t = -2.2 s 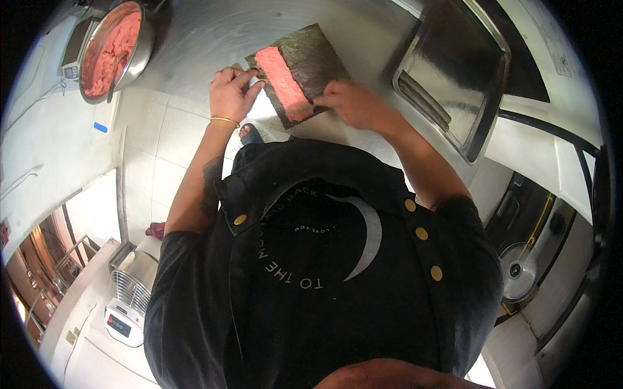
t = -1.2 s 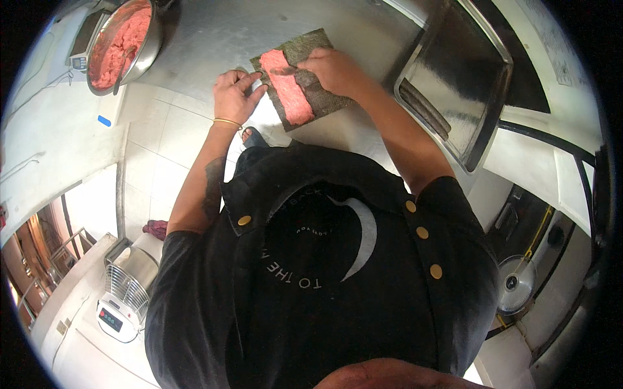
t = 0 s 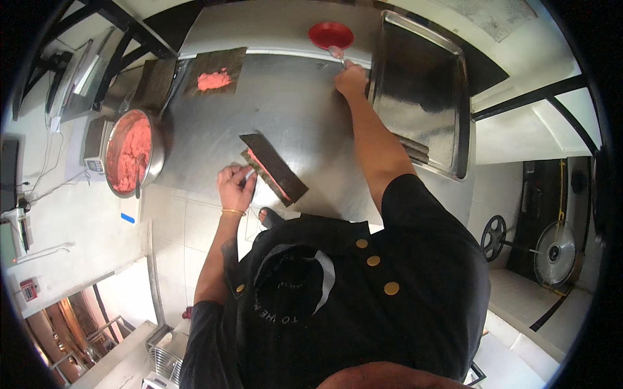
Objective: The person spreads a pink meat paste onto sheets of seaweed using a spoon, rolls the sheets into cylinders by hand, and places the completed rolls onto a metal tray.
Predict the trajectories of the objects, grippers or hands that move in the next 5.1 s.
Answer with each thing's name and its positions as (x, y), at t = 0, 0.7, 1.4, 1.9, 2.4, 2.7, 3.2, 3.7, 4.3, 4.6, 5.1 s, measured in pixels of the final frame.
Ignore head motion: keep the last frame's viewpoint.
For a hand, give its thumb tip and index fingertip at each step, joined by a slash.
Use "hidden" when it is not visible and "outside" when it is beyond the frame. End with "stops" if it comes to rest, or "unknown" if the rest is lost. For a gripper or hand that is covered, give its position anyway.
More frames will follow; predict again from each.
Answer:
seaweed sheet with pink meat paste: (274, 170) (285, 156) (279, 142) (282, 169) (282, 174) (283, 173) (285, 166) stops
metal spoon: (343, 60) (353, 86) hidden hidden hidden hidden hidden hidden hidden hidden hidden
left hand: (254, 175)/(249, 166) (278, 129)/(274, 123) (249, 124)/(257, 119) (254, 149)/(258, 146) (249, 200)/(248, 195) (249, 197)/(248, 194) (257, 173)/(254, 170) (270, 199)/(277, 185) (276, 206)/(284, 185) (275, 207)/(284, 185) (273, 193)/(279, 173)
right hand: (341, 71)/(347, 61) (308, 183)/(319, 170) (313, 143)/(305, 142) (313, 166)/(312, 165) (299, 217)/(299, 211) (301, 214)/(300, 210) (306, 192)/(309, 188) (309, 183)/(312, 181) (304, 213)/(306, 202) (304, 204)/(302, 189) (291, 202)/(294, 182)

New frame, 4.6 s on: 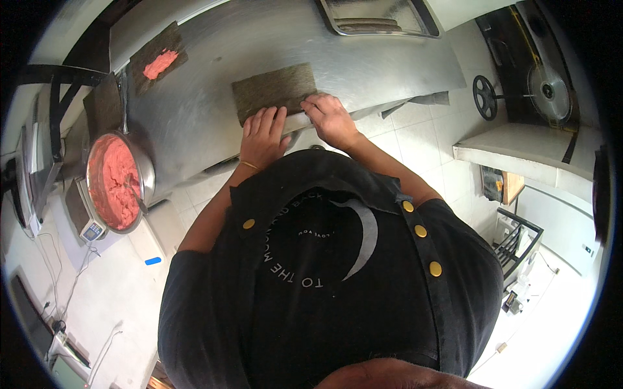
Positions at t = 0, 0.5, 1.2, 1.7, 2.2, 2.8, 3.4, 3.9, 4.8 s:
left hand: (287, 137)/(284, 109) (277, 126)/(272, 102) (275, 120)/(274, 103) (258, 122)/(253, 108) (269, 115)/(267, 104) (279, 112)/(275, 96) (278, 112)/(276, 95) (263, 119)/(261, 105) (264, 122)/(260, 105)
right hand: (313, 117)/(303, 104) (299, 124)/(291, 102) (294, 114)/(287, 105) (313, 117)/(309, 102) (301, 112)/(297, 101) (295, 109)/(290, 95) (296, 109)/(294, 96) (288, 113)/(285, 97) (318, 108)/(317, 88)

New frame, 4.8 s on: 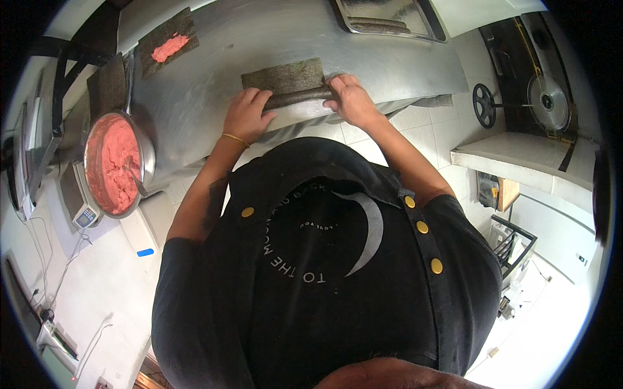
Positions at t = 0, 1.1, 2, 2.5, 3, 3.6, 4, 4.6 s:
left hand: (272, 112)/(269, 95) (295, 105)/(292, 95) (283, 110)/(279, 94) (268, 115)/(263, 94) (285, 112)/(282, 95) (301, 108)/(301, 94) (302, 108)/(301, 96) (271, 116)/(270, 100)
right hand: (326, 103)/(326, 82) (305, 106)/(300, 90) (301, 106)/(297, 93) (314, 103)/(310, 87) (301, 109)/(297, 93) (322, 108)/(317, 94) (318, 106)/(314, 92) (309, 111)/(305, 94)

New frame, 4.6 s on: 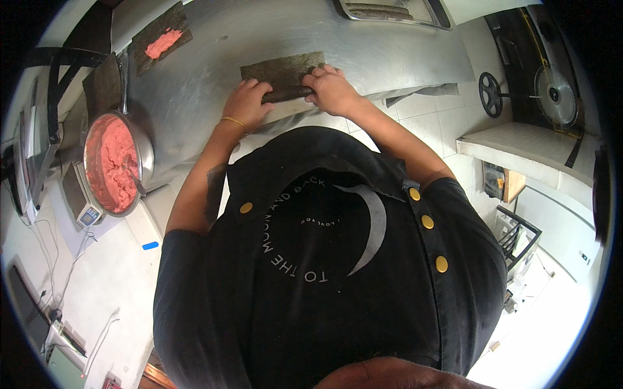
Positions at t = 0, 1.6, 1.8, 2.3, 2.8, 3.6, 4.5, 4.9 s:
seaweed sheet with pink meat paste: (284, 81) (283, 74) (283, 75) (284, 74) (284, 75) (282, 71) (278, 50) (275, 39)
left hand: (270, 107)/(268, 90) (281, 98)/(282, 86) (281, 96)/(282, 85) (276, 95)/(279, 83) (280, 99)/(282, 84) (277, 85)/(279, 73) (275, 66)/(273, 51) (264, 62)/(247, 42)
right hand: (309, 100)/(305, 84) (299, 93)/(292, 84) (301, 93)/(292, 82) (304, 96)/(292, 79) (309, 89)/(300, 73) (299, 82)/(288, 67) (293, 59)/(283, 45) outside

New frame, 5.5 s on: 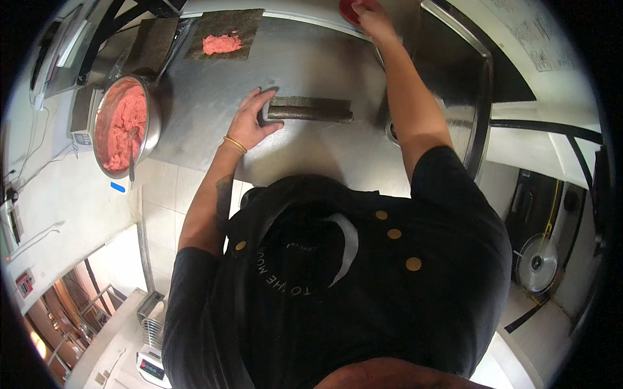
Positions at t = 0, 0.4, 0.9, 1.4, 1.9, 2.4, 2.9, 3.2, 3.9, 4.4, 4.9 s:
seaweed sheet with pink meat paste: (310, 110) (315, 108) (309, 108) (314, 107) (307, 104) (312, 101) (312, 98) (304, 130) (299, 128) (265, 132) (282, 142)
left hand: (279, 125)/(275, 98) (277, 126)/(275, 103) (279, 128)/(274, 100) (279, 127)/(274, 98) (295, 112)/(294, 100) (298, 109)/(301, 95) (297, 104)/(299, 93) (279, 134)/(283, 120) (300, 136)/(303, 120) (247, 138)/(250, 123) (269, 149)/(273, 134)
right hand: (356, 5)/(352, 13) (275, 108)/(284, 100) (287, 114)/(305, 105) (325, 116)/(340, 103) (318, 116)/(318, 100) (322, 112)/(322, 97) (321, 110)/(324, 97) (320, 143)/(322, 125) (323, 143)/(324, 127) (289, 142)/(293, 136) (297, 148)/(296, 139)

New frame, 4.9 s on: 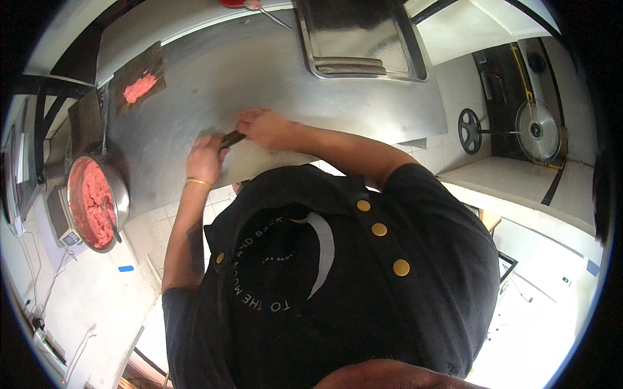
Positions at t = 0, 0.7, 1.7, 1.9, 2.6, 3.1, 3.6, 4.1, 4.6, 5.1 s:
seaweed sheet with pink meat paste: (233, 138) (269, 138) (229, 183) (237, 177) (328, 49) (331, 52) (331, 56) (341, 55) stops
left hand: (225, 151)/(222, 136) (260, 150)/(260, 132) (218, 194)/(215, 189) (232, 192)/(221, 179) (309, 55)/(308, 49) (309, 56)/(310, 50) (307, 55)/(310, 51) (301, 57)/(301, 56) (312, 53)/(314, 45) (303, 71)/(301, 70)
right hand: (248, 136)/(244, 129) (287, 142)/(285, 131) (248, 176)/(234, 166) (262, 163)/(250, 156) (348, 57)/(342, 46) (347, 56)/(340, 48) (349, 58)/(344, 51) (374, 62)/(375, 64) (367, 62)/(370, 65) (372, 67)/(374, 67)

